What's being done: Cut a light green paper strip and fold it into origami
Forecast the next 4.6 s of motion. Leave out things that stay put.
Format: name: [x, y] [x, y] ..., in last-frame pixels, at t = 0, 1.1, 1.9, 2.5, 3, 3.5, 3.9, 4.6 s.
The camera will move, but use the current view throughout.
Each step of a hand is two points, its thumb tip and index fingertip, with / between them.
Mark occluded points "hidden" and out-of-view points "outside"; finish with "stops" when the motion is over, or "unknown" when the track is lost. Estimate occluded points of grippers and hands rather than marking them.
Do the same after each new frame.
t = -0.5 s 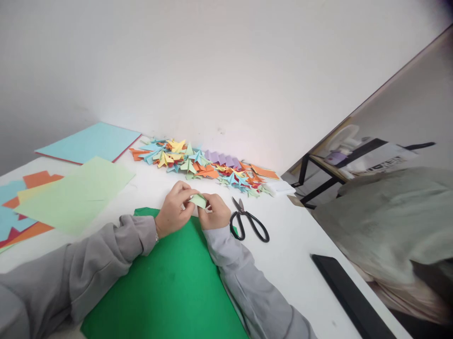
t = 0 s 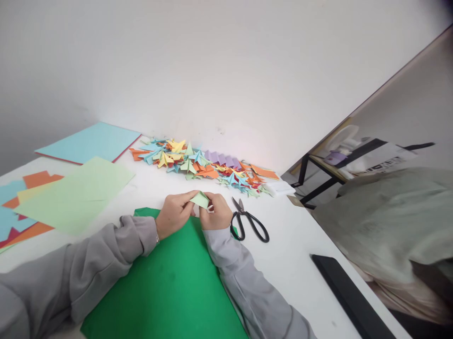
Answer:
light green folded paper: [200, 201] [201, 206] [195, 214] [193, 215] [198, 212] [197, 214] [195, 216] [194, 217]
left hand: [190, 202]/[201, 191] [198, 199]/[204, 187] [202, 200]/[203, 202] [202, 199]/[201, 203] [201, 201]/[205, 200] [201, 201]/[203, 203] stops
right hand: [205, 204]/[202, 194] [198, 199]/[199, 199] [188, 212]/[188, 207] [187, 214]/[190, 213] [193, 208]/[193, 205] [189, 211]/[190, 210] [187, 211]/[190, 212] [186, 212]/[192, 214]

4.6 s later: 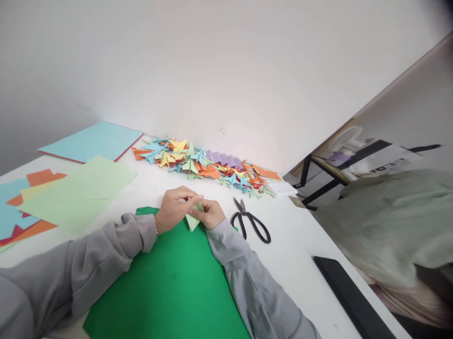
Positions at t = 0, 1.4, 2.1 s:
light green folded paper: [194, 216] [203, 206] [199, 206]
right hand: [187, 211]/[193, 213] [197, 201]/[198, 200] [198, 200]/[199, 198]

